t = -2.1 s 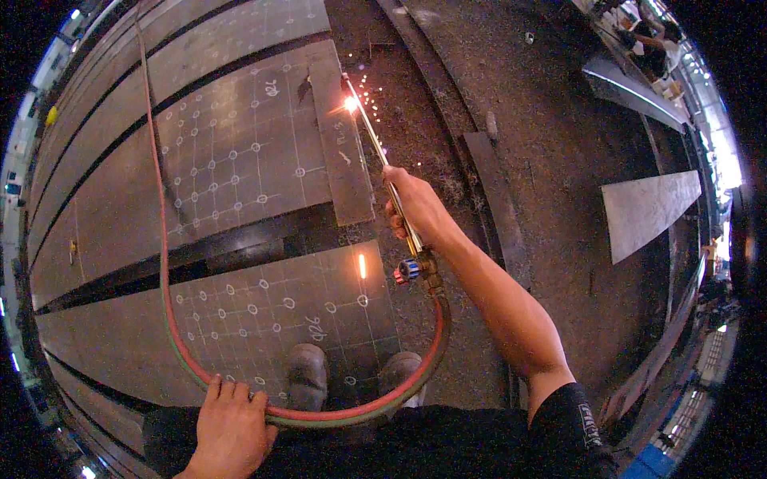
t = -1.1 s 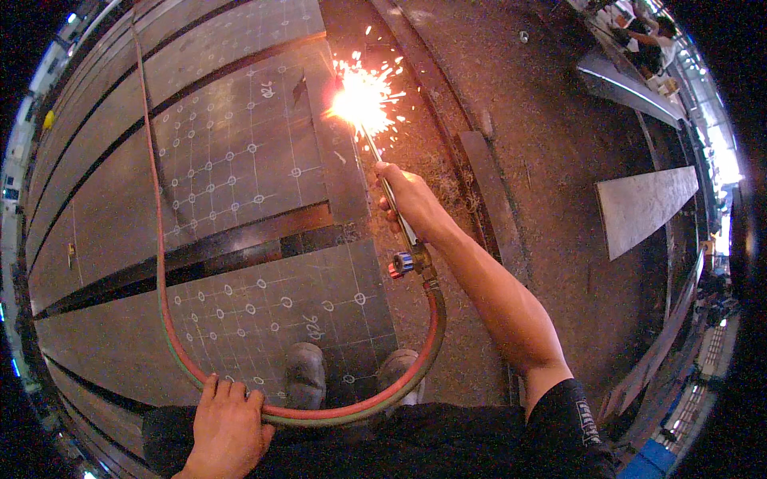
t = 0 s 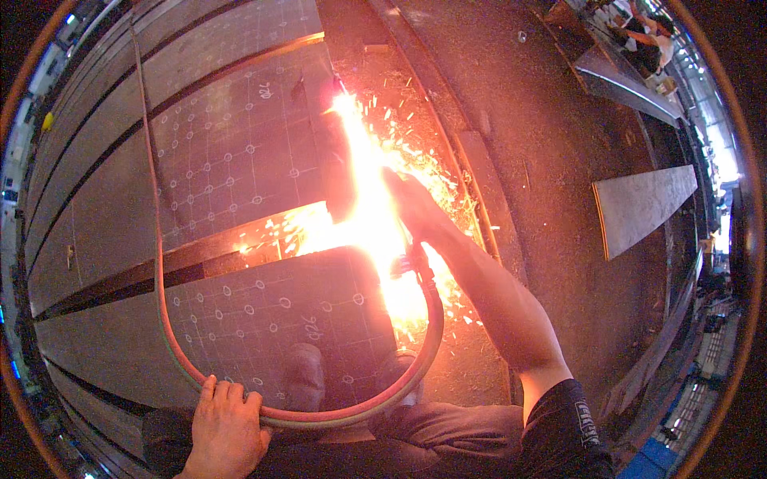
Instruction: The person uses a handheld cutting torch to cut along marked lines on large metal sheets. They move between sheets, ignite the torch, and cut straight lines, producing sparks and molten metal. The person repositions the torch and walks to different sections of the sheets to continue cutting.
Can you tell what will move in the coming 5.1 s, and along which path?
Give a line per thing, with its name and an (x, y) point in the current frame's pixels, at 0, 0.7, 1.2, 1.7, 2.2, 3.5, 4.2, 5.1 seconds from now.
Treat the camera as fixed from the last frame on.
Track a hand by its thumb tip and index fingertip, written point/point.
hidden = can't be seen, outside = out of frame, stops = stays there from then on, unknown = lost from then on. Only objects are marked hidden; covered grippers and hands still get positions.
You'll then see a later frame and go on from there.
metal gas cutting torch: (383, 177) (387, 179) (385, 179) (385, 180) (387, 184) (385, 188) stops
right hand: (380, 169)/(378, 191) (384, 172)/(383, 197) (385, 169)/(392, 201) (381, 173)/(381, 199) (384, 176)/(383, 202) (383, 184)/(382, 203) (384, 191)/(382, 209) (385, 183)/(387, 207)

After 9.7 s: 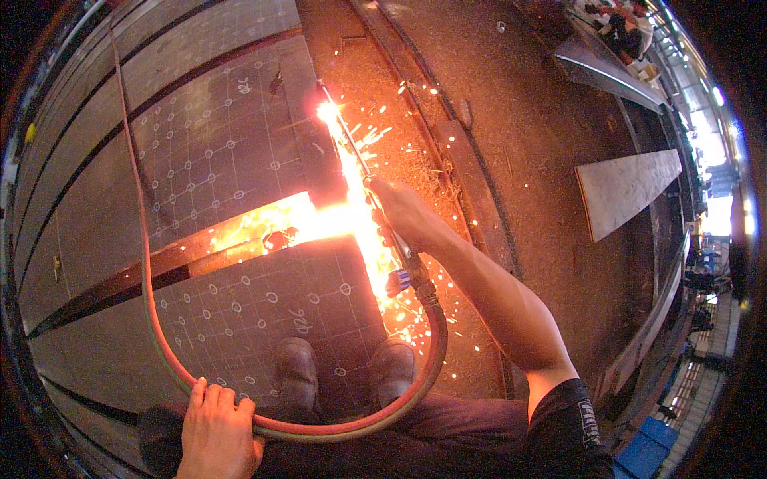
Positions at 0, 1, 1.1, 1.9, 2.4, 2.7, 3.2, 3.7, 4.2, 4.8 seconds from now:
metal gas cutting torch: (372, 189) (370, 195) (370, 194) (368, 198) (368, 199) stops
right hand: (370, 183)/(372, 211) (367, 193)/(370, 212) (370, 187)/(373, 217) (371, 187)/(373, 223) (368, 193)/(374, 227) (369, 194)/(375, 229) (367, 195)/(369, 220) (367, 207)/(379, 231) (366, 197)/(368, 224) (364, 212)/(376, 233)

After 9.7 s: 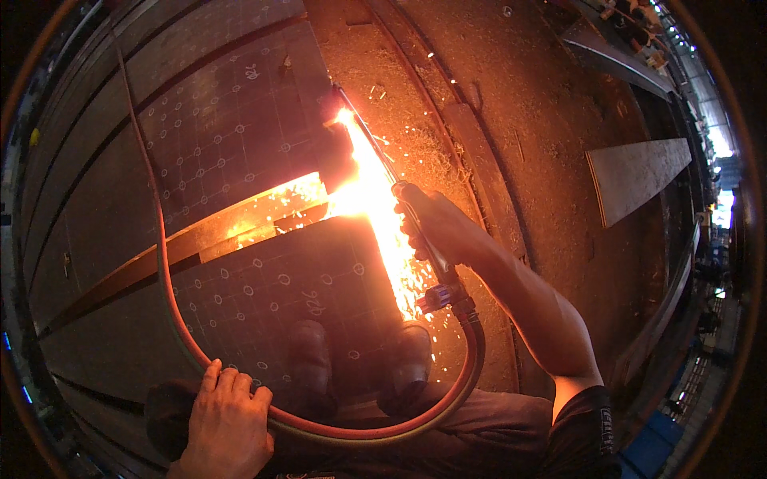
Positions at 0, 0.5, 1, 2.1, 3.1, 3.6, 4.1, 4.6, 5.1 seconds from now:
metal gas cutting torch: (400, 195) (401, 197) (403, 198) (408, 202) (408, 206) (408, 209) (407, 212) stops
right hand: (400, 188)/(400, 217) (402, 189)/(403, 219) (403, 195)/(405, 223) (405, 204)/(405, 227) (407, 205)/(407, 233) (407, 205)/(414, 234) (410, 204)/(411, 236) stops

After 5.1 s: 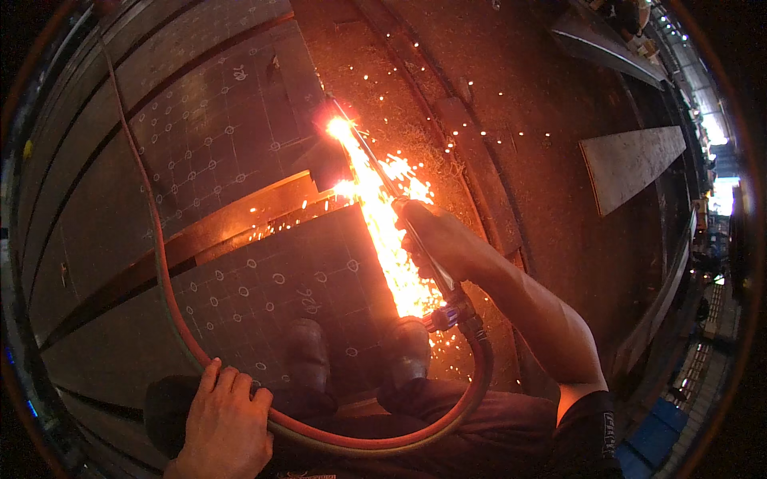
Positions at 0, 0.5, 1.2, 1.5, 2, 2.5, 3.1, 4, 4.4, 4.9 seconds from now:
metal gas cutting torch: (401, 211) (401, 213) (401, 215) (402, 215) (403, 217) (402, 220) (405, 223) (407, 225) stops
right hand: (402, 203)/(402, 234) (402, 210)/(404, 234) (403, 207)/(403, 238) (403, 210)/(404, 239) (405, 214)/(406, 242) (406, 215)/(409, 248) (407, 218)/(408, 248) (409, 218)/(405, 250) (409, 219)/(406, 250) (411, 226)/(409, 255)

